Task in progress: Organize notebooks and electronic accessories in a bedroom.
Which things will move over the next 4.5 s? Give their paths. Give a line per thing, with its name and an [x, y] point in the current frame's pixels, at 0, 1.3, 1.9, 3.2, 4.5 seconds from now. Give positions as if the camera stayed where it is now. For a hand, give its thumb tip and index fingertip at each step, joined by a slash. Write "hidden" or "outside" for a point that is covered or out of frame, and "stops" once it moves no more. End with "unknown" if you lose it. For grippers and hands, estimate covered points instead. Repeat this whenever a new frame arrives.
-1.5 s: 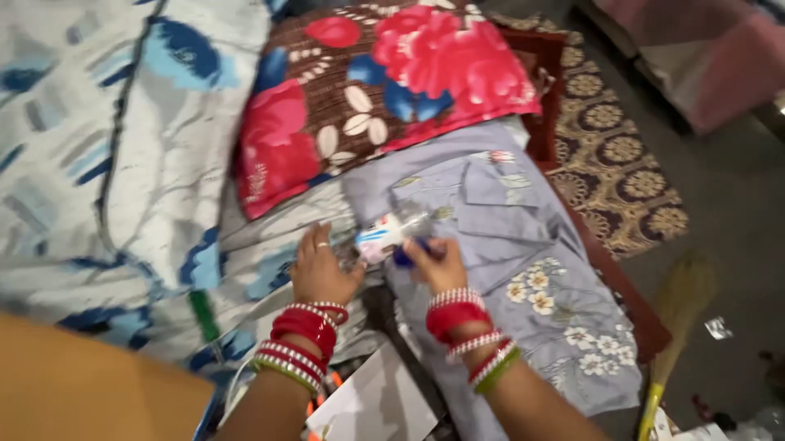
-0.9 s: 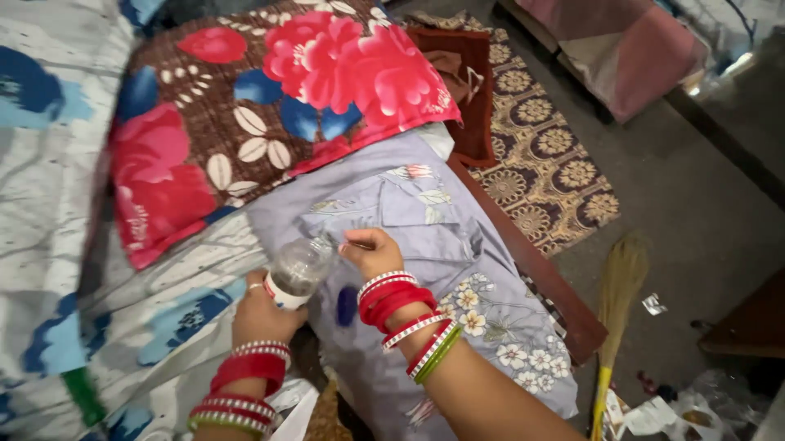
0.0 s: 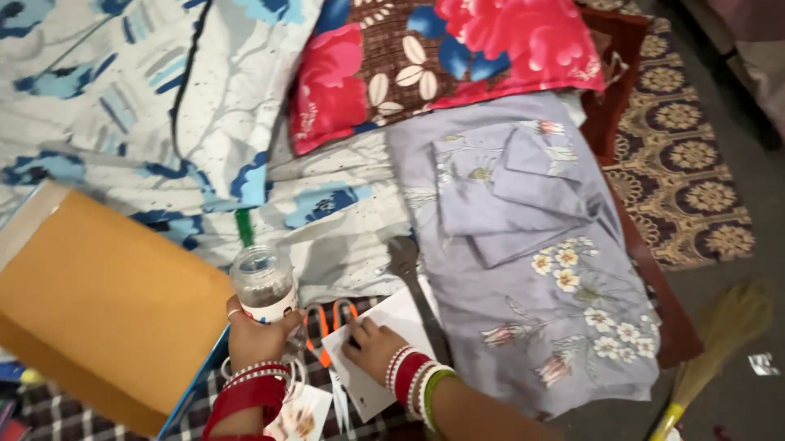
left hand: [300, 311]/[255, 289] [119, 249]/[65, 155] [14, 247]/outside [16, 173]/outside outside
right hand: [360, 360]/[347, 345] outside unknown

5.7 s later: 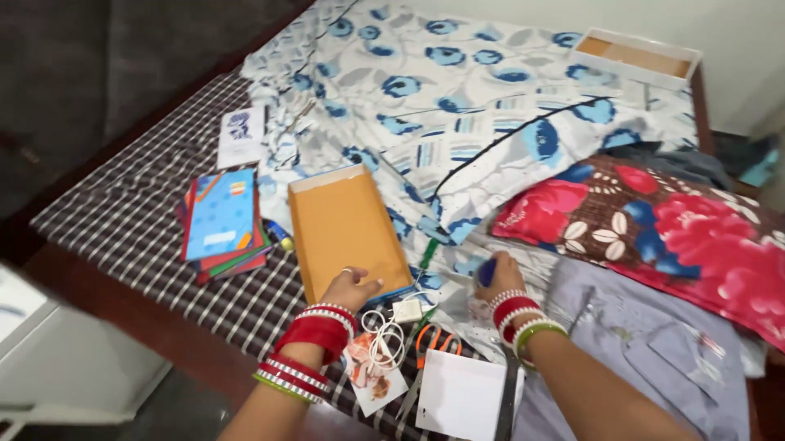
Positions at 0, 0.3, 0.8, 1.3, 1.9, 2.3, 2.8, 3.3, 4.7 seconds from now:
clear plastic jar with label: [486, 300] [478, 313] [456, 335] [456, 335] [456, 335] [456, 335] [456, 335] hidden hidden
blue jar lid: [487, 271] [482, 292] [498, 308] [523, 332] [523, 332] [523, 332] hidden hidden hidden
light blue notebook with red spine: [221, 214] [221, 214] [221, 214] [221, 214] [221, 214] [221, 214] [308, 266] [302, 273] [191, 344]
orange-red notebook with navy spine: hidden hidden hidden hidden hidden hidden [259, 255] [259, 255] [250, 296]
left hand: [379, 282]/[362, 274] [354, 293]/[342, 291] [324, 268]/[327, 265] [331, 268]/[339, 268] [281, 287]/[289, 287] [235, 288]/[244, 288] [275, 295]/[279, 294] [295, 306]/[272, 302] [234, 335]/[237, 346]
right hand: [476, 293]/[494, 257] [479, 308]/[486, 273] [438, 234]/[439, 241] [436, 244]/[434, 251] [390, 255]/[388, 262] [343, 237]/[343, 246] [354, 267]/[380, 254] [334, 312]/[362, 283] [278, 323]/[288, 289]

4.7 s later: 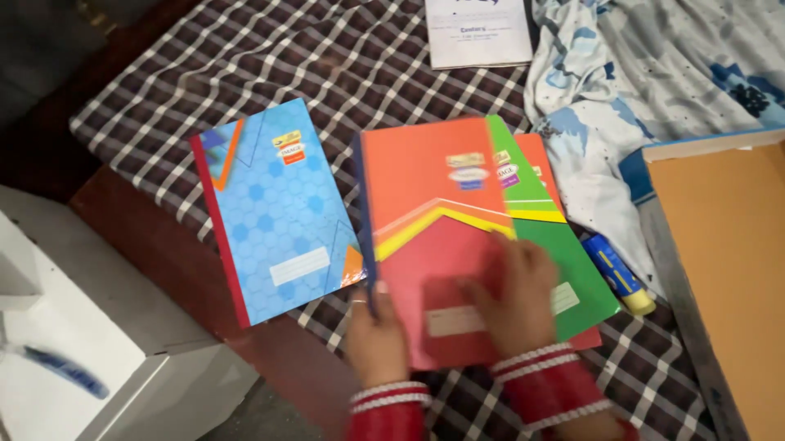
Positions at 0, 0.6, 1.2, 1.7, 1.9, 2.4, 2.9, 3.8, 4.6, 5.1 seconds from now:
orange-red notebook with navy spine: [439, 239] [273, 202] [288, 191] stops
green notebook with red spine: [546, 239] [546, 239] [501, 245] [502, 219] [475, 207] [285, 168] [280, 170] [276, 187] [281, 190] [325, 274]
purple geometric-pattern notebook: hidden hidden hidden hidden [526, 232] [526, 232] [526, 232] [526, 232] [526, 232] [492, 211]
left hand: [382, 286]/[376, 298] [240, 254]/[216, 234] [437, 246]/[403, 220] [480, 262]/[447, 226] [440, 240]/[411, 205] [255, 198]/[237, 168] [242, 217]/[227, 201] [232, 112]/[193, 95] [228, 129]/[191, 100] [492, 277]/[445, 246]
right hand: [465, 284]/[495, 234] [329, 274]/[319, 223] [504, 210]/[542, 160] [535, 240]/[564, 207] [519, 226]/[542, 193] [356, 205]/[352, 154] [312, 245]/[332, 154] [287, 316]/[239, 260] [304, 292]/[273, 239] [533, 222]/[563, 188]

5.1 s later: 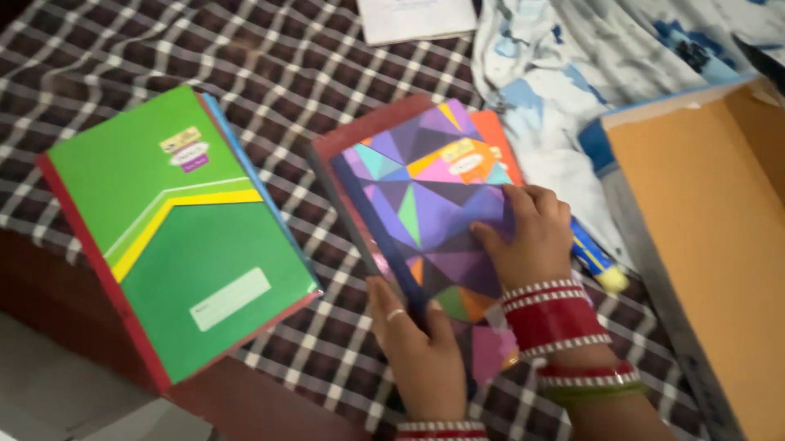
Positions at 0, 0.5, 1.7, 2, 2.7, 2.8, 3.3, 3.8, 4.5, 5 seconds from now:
purple geometric-pattern notebook: [429, 227] [429, 218] [150, 225] [143, 221] [190, 345] stops
orange-red notebook with red spine: [494, 141] [494, 141] [494, 141] [494, 141] [463, 229] [469, 233] [426, 238] [135, 185] [152, 200] [134, 198]
left hand: [438, 308]/[379, 282] [413, 291]/[376, 279] [89, 271]/[74, 240] [60, 262]/[65, 224] [485, 278]/[432, 239] [495, 292]/[437, 246] [374, 261]/[362, 256] [46, 231]/[48, 199] [70, 277]/[52, 235] [75, 322]/[66, 286]
right hand: [477, 230]/[503, 188] [496, 243]/[518, 214] [266, 243]/[287, 181] [247, 242]/[254, 171] [486, 212]/[520, 159] [503, 228]/[542, 181] [505, 261]/[529, 212] [279, 217]/[270, 157] [254, 238]/[245, 173] [247, 346]/[169, 269]

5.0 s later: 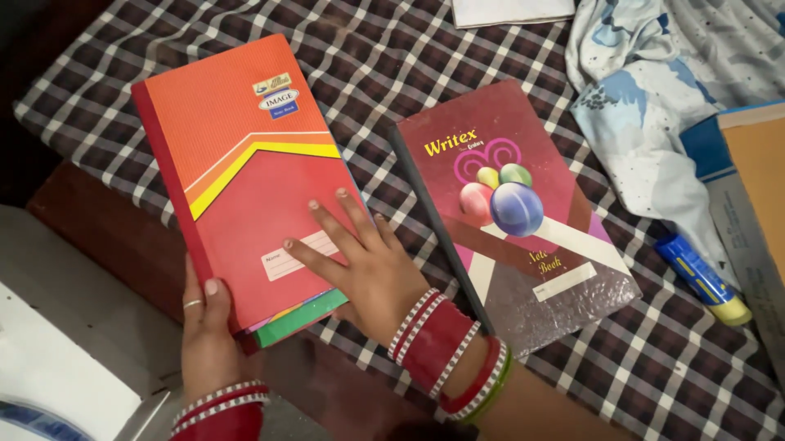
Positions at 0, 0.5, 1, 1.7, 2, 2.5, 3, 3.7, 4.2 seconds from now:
green notebook with red spine: [298, 318] [298, 318] [298, 318] [298, 318] [298, 318] [298, 318] [368, 331] [310, 186] outside
purple geometric-pattern notebook: [288, 311] [288, 311] [288, 311] [288, 311] hidden hidden hidden hidden [222, 6]
maroon Writex notebook: [515, 218] [515, 218] [510, 195] [469, 176] [312, 158] [298, 184] [301, 189] [243, 102] [285, 167]
left hand: [213, 278]/[199, 250] [346, 269]/[285, 234] [524, 267]/[463, 239] [423, 241]/[395, 240] [243, 230]/[230, 225] [236, 254]/[216, 245] [241, 234]/[250, 267] [242, 258]/[215, 202] [225, 201]/[203, 145]
right hand: [339, 316]/[289, 240] [487, 191]/[509, 145] [587, 238]/[610, 214] [566, 225]/[571, 219] [420, 189]/[436, 174] [391, 222]/[409, 182] [358, 190]/[389, 196] [413, 223]/[379, 97] [402, 228]/[381, 111]

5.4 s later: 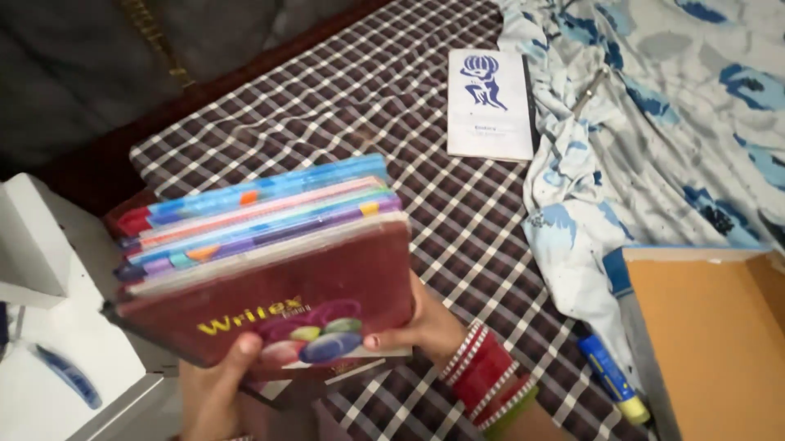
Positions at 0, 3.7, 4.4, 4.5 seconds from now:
maroon Writex notebook: [282, 312] outside [201, 430] [210, 427]
left hand: [253, 340]/[236, 296] outside outside/[144, 437] outside/[151, 431]

